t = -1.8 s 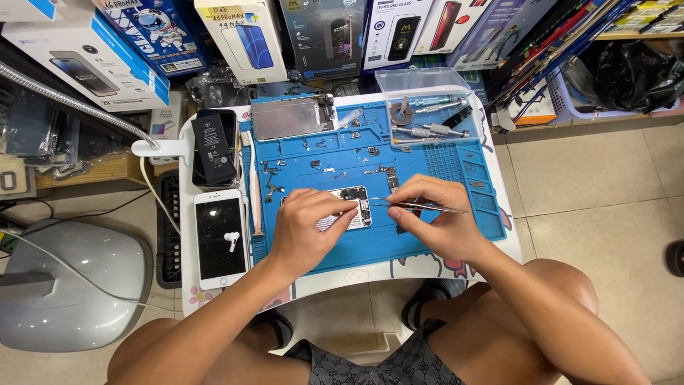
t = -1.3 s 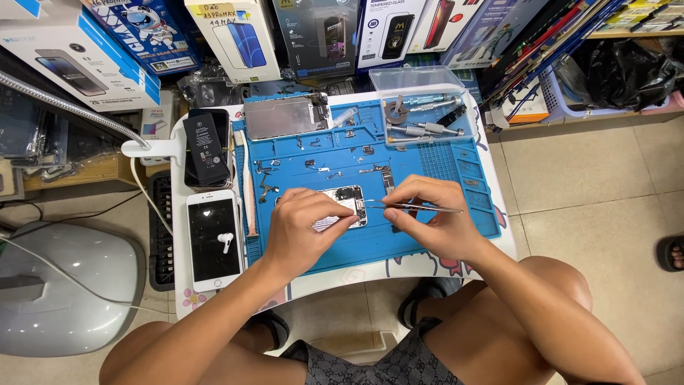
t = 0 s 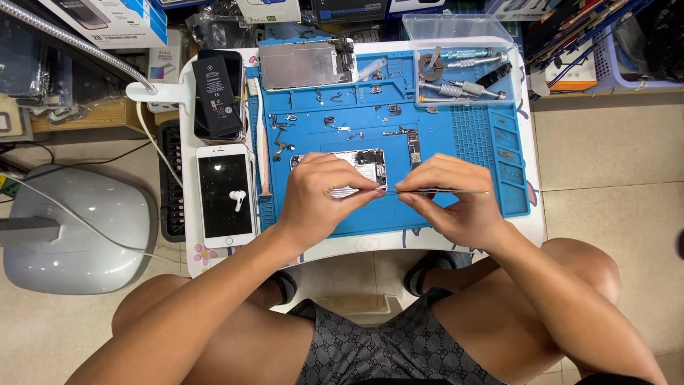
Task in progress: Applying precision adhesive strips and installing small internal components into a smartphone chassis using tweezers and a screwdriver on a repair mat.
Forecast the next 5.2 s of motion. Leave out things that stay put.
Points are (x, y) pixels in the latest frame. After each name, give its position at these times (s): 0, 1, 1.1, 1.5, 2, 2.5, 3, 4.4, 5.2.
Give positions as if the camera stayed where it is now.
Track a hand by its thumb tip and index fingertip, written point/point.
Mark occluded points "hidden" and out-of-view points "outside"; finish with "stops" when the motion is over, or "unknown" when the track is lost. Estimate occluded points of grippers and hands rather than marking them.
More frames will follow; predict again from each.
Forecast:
metal tweezers: (438, 191) (479, 159) (456, 171) (437, 177) (437, 179) (435, 180) (436, 179) (428, 170) (440, 160)
left hand: (378, 188)/(382, 186) (381, 187)/(387, 183) (380, 184)/(388, 179) (378, 182)/(386, 176) (375, 185)/(381, 176) (376, 187)/(381, 180) (377, 188)/(383, 182) (377, 186)/(385, 186) (374, 193)/(373, 164)
right hand: (400, 187)/(397, 192) (444, 174)/(441, 169) (419, 179)/(415, 175) (402, 184)/(403, 177) (406, 182)/(403, 180) (403, 185)/(400, 183) (402, 187)/(400, 184) (400, 180)/(398, 176) (411, 166)/(411, 163)

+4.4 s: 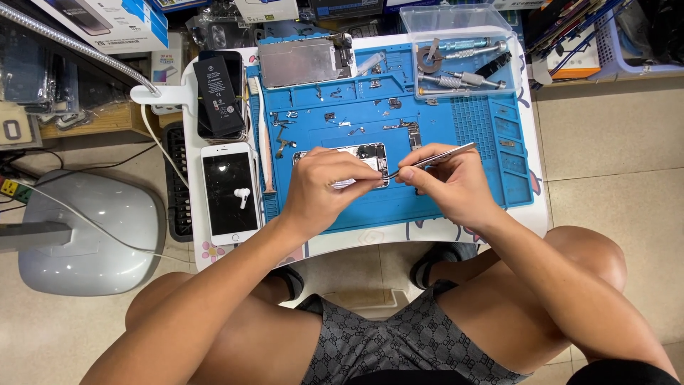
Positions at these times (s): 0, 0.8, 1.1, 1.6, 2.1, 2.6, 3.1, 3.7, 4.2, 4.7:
metal tweezers: (430, 161) (442, 151) (426, 153) (414, 155) (412, 154) (410, 156) (410, 155) (413, 155) (463, 125) (492, 177)
left hand: (379, 178)/(386, 177) (377, 186)/(374, 157) (377, 192)/(370, 170) (368, 190)/(372, 173) stops
right hand: (401, 172)/(400, 168) (413, 158)/(412, 155) (406, 160)/(402, 158) (399, 163)/(394, 161) (398, 163)/(394, 160) (398, 164)/(394, 161) (397, 165)/(394, 161) (400, 165)/(398, 162) (437, 128)/(436, 128) (494, 169)/(478, 164)

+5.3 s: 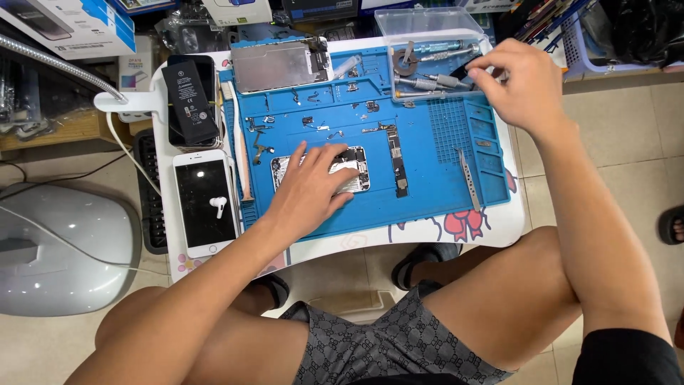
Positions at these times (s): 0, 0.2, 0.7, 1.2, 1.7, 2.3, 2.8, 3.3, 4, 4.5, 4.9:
silver precision screwdriver: (451, 82) (451, 81) (479, 72) (388, 153) (386, 156) (384, 156) (382, 159) (382, 156) (383, 156) (381, 159) (378, 163)
right hand: (472, 74)/(468, 74) (450, 79)/(451, 70) (464, 75)/(465, 67) (380, 156)/(382, 151) (375, 160)/(378, 158) (376, 160)/(377, 159) (374, 164)/(375, 160) (374, 163)/(375, 160) (374, 161)/(376, 158) (372, 165)/(374, 159) (365, 164)/(370, 157)

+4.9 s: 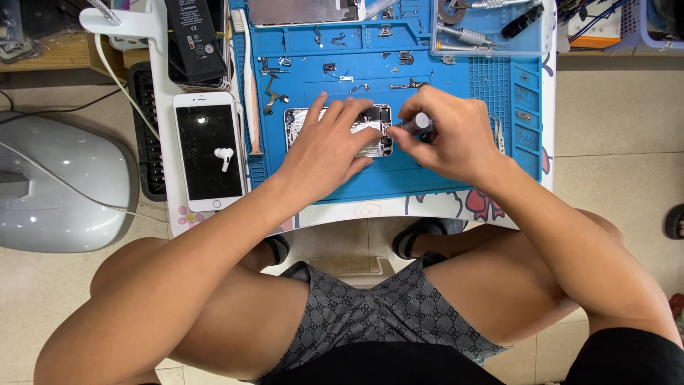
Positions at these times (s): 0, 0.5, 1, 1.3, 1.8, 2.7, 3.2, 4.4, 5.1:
silver precision screwdriver: (411, 125) (381, 115) (376, 119) (381, 115) (381, 112) (387, 113) (390, 114) (507, 23) (496, 31)
left hand: (367, 161)/(372, 139) (369, 161)/(371, 140) (370, 163)/(375, 142) (372, 161)/(380, 140) (373, 160)/(381, 140) (371, 159)/(376, 139) (369, 159)/(376, 135) (375, 159)/(386, 118) (376, 161)/(386, 112)
right hand: (395, 126)/(402, 117) (393, 114)/(403, 122) (385, 116)/(397, 119) (391, 116)/(401, 120) (389, 117)/(401, 117) (393, 113)/(402, 113) (391, 114)/(395, 107) (514, 31)/(506, 18) (529, 43)/(524, 38)

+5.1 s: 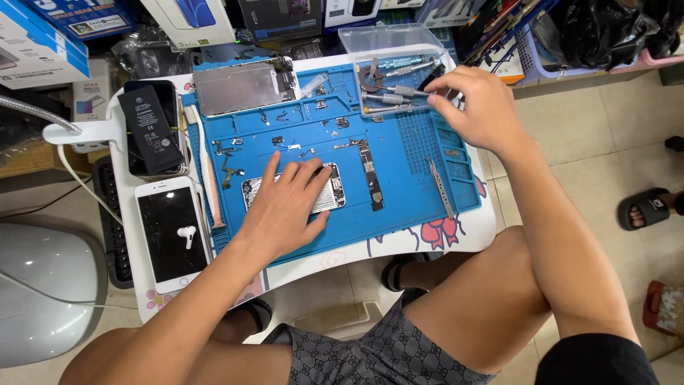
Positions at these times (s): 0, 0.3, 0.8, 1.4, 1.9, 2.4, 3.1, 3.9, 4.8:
metal tweezers: (441, 188) (441, 188) (450, 195) (439, 172) (347, 160) (335, 162) (329, 170) (350, 174) (357, 166)
open silver smartphone chassis: (294, 192) (294, 192) (294, 192) (294, 192) (294, 192) (294, 192) (294, 192) (296, 194) (312, 184)
left hand: (329, 214)/(330, 170) (324, 214)/(332, 174) (324, 216)/(332, 173) (329, 212)/(330, 175) (324, 213)/(332, 180) (324, 211)/(334, 179) (323, 211)/(328, 180) (281, 226)/(286, 177) (314, 216)/(303, 142)
right hand: (431, 99)/(427, 95) (438, 164)/(434, 149) (435, 184)/(428, 181) (444, 154)/(443, 144) (365, 144)/(365, 145) (352, 163)/(357, 164) (353, 164)/(358, 169) (358, 162)/(359, 166) (360, 165)/(353, 164)

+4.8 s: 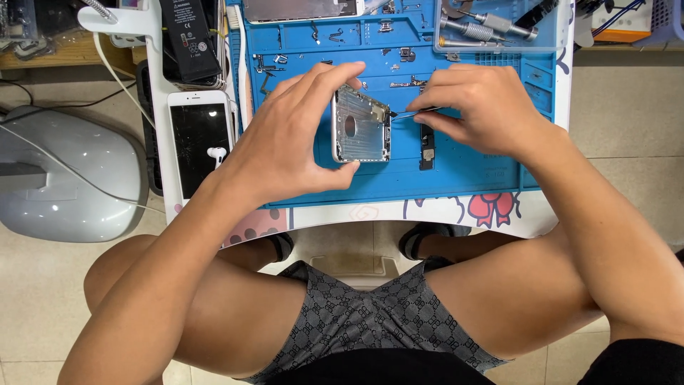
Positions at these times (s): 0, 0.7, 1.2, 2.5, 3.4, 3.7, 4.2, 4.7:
metal tweezers: (430, 110) (423, 117) (422, 129) (423, 112) (427, 112) (426, 115) (414, 120) (405, 123)
open silver smartphone chassis: (361, 125) (362, 126) (363, 127) (362, 128) (360, 127) (354, 129) (339, 140) (337, 144)
left hand: (356, 164)/(362, 69) (358, 164)/(364, 67) (359, 162)/(366, 68) (355, 165)/(365, 71) (356, 165)/(363, 70) (345, 167)/(348, 70) (322, 176)/(340, 110) (313, 183)/(327, 134)
right hand: (420, 113)/(412, 110) (414, 119)/(414, 121) (415, 131)/(423, 129) (420, 110)/(411, 108) (419, 113)/(411, 108) (414, 117)/(406, 111) (402, 125)/(395, 116) (398, 121)/(393, 121)

